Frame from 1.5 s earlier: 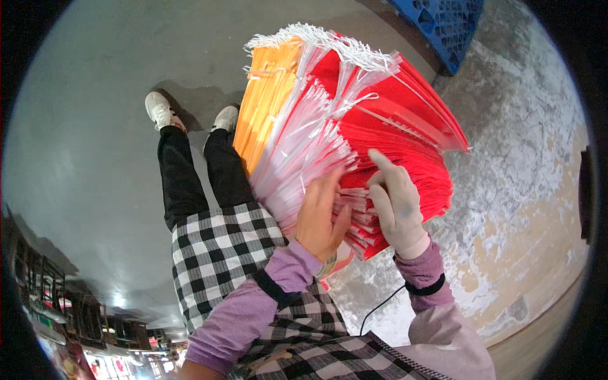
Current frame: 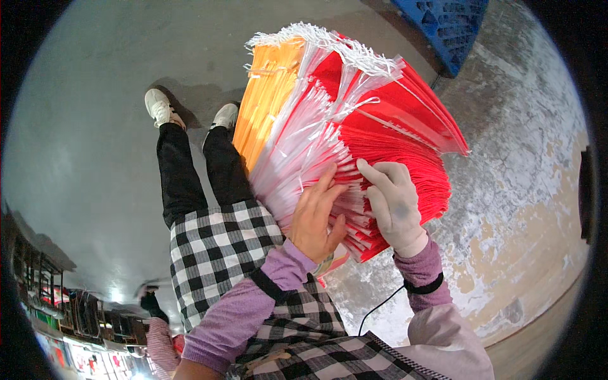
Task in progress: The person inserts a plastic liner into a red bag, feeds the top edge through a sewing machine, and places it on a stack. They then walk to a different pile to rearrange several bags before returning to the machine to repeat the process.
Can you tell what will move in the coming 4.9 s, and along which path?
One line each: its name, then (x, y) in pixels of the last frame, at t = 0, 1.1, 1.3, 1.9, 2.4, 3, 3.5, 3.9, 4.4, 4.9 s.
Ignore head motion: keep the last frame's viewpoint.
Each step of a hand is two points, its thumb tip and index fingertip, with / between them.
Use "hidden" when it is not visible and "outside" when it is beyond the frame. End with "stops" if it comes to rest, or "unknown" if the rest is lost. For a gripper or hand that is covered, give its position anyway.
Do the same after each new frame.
bundle of red bags with liners: (394, 192) (391, 186) (391, 181) (398, 176) (394, 175) (394, 174) (392, 173) (388, 183) (385, 198) (387, 196)
left hand: (341, 216)/(343, 185) (340, 201)/(340, 161) (339, 202)/(342, 164) (329, 198)/(325, 151) (329, 206)/(330, 163) (330, 185)/(326, 147) (333, 201)/(334, 159) (320, 180)/(311, 155) (336, 222)/(330, 187) (333, 219)/(329, 186)
right hand: (372, 191)/(366, 164) (365, 181)/(363, 147) (362, 180)/(360, 148) (363, 182)/(361, 161) (363, 172)/(364, 135) (359, 175)/(359, 155) (364, 181)/(362, 162) (370, 194)/(369, 159) (379, 222)/(379, 190) (376, 220)/(372, 201)

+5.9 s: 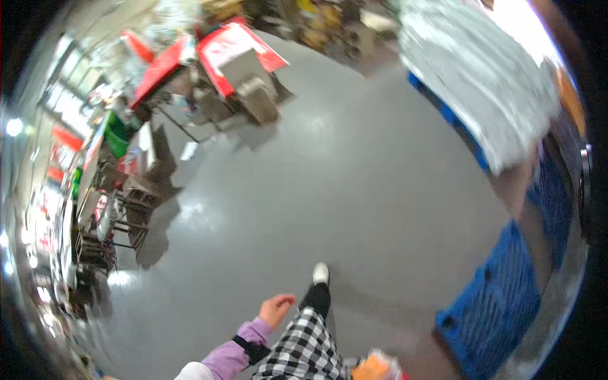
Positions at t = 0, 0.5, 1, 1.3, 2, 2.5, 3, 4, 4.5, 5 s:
left hand: (289, 303)/(294, 297) (281, 171)/(286, 170) (282, 149)/(284, 154) (272, 50)/(272, 51) (257, 17)/(258, 20) (235, 16)/(235, 18) (209, 16)/(210, 18) (183, 43)/(179, 45) (177, 50)/(178, 52) (175, 46)/(176, 46)
right hand: (397, 379)/(397, 374) (442, 181)/(441, 182) (379, 29)/(377, 32) (321, 17)/(319, 20) (279, 10)/(279, 12) (240, 3)/(239, 4) (224, 8)/(223, 9) (206, 33)/(207, 35) (204, 26)/(204, 27) (174, 43)/(175, 46)

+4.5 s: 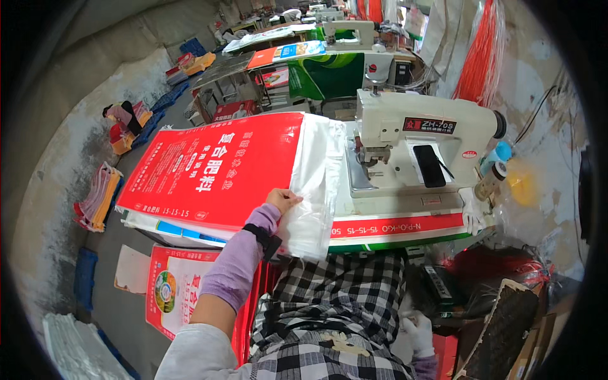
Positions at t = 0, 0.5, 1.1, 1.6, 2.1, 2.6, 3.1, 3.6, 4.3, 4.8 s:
red fertilizer bag with plastic liner: (220, 171) (226, 165) (221, 170) (214, 169) (218, 188) (221, 194) (222, 205) (230, 200) (293, 223) (285, 169)
left hand: (303, 201)/(298, 201) (290, 194)/(293, 197) (300, 192)/(299, 190) (266, 191)/(272, 196) (231, 269)/(226, 269) (202, 275)/(197, 270) (193, 281)/(193, 269) (224, 98)/(229, 91) (346, 158)/(357, 157) (333, 216)/(339, 211)
right hand: (405, 320)/(405, 315) (304, 188)/(310, 193) (290, 191)/(295, 192) (272, 209)/(269, 197) (266, 221)/(271, 220) (318, 156)/(335, 151) (321, 156)/(329, 155) (321, 210)/(320, 195) (397, 290)/(393, 277) (369, 233)/(370, 214)

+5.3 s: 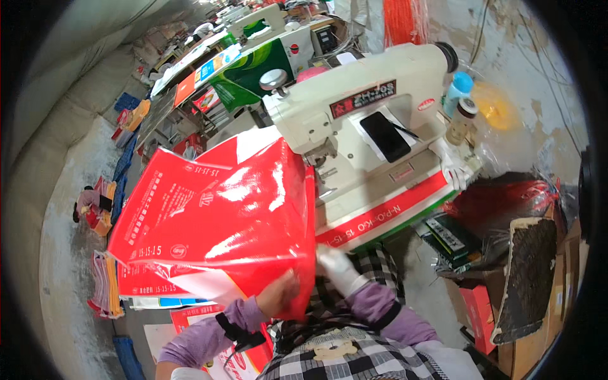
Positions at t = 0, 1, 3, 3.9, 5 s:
red fertilizer bag with plastic liner: (223, 218) (254, 172) (218, 216) (225, 187) (186, 357)
left hand: (302, 284)/(309, 277) (269, 255)/(268, 250) (297, 321)/(319, 285) (221, 317)/(203, 299) outside
right hand: (310, 257)/(300, 253) (329, 216)/(327, 196) (306, 294)/(308, 292) (337, 249)/(337, 245) (245, 312)/(228, 305)

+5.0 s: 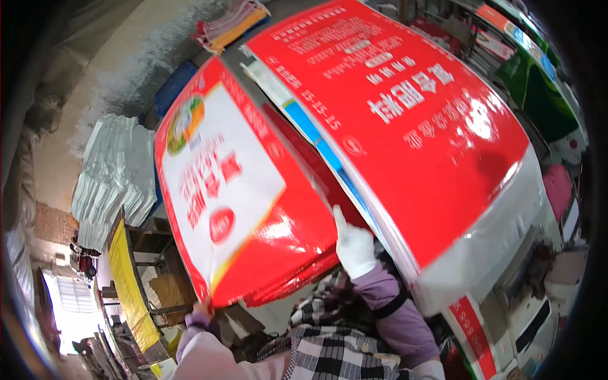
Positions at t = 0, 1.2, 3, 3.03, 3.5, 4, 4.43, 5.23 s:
red fertilizer bag with plastic liner: (233, 185) outside stops
red fertilizer bag with plastic liner: (404, 104) (442, 119) (428, 142) (425, 141) (421, 144) (343, 126) (468, 241) (521, 169)
left hand: (210, 304)/(207, 299) (461, 252)/(458, 244) (304, 260)/(310, 259) (298, 259)/(306, 256) (280, 226)/(277, 221) outside (526, 236)/(527, 245) (487, 175)/(491, 171)
right hand: (343, 233)/(340, 208) (497, 302)/(497, 297) (512, 227)/(503, 228) (514, 231)/(509, 232) (503, 233)/(503, 235) (422, 298)/(431, 274) (409, 375)/(421, 371) (497, 301)/(506, 295)

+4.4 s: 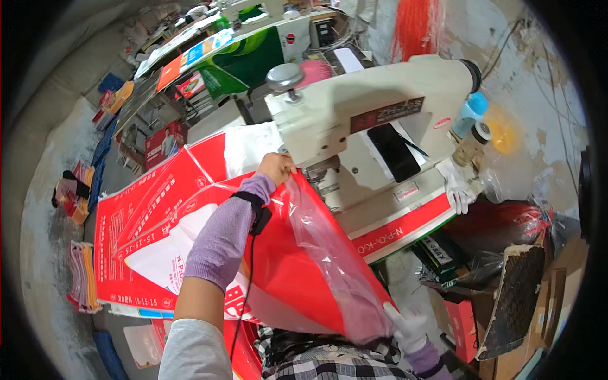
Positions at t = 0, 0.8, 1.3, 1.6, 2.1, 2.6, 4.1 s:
red fertilizer bag with plastic liner: (252, 252) (229, 164) (221, 246) (228, 243) (226, 233) (213, 234) (211, 219)
left hand: (282, 173)/(291, 172) (205, 219)/(206, 211) (302, 330)/(311, 319) (309, 345)/(308, 338) (247, 230)/(238, 217) (328, 309)/(329, 286) (117, 216)/(118, 195)
right hand: (386, 317)/(385, 305) (324, 224)/(320, 213) (319, 264)/(315, 246) (330, 320)/(332, 292) (331, 277)/(328, 249) (317, 269)/(316, 245) (310, 245)/(317, 218)

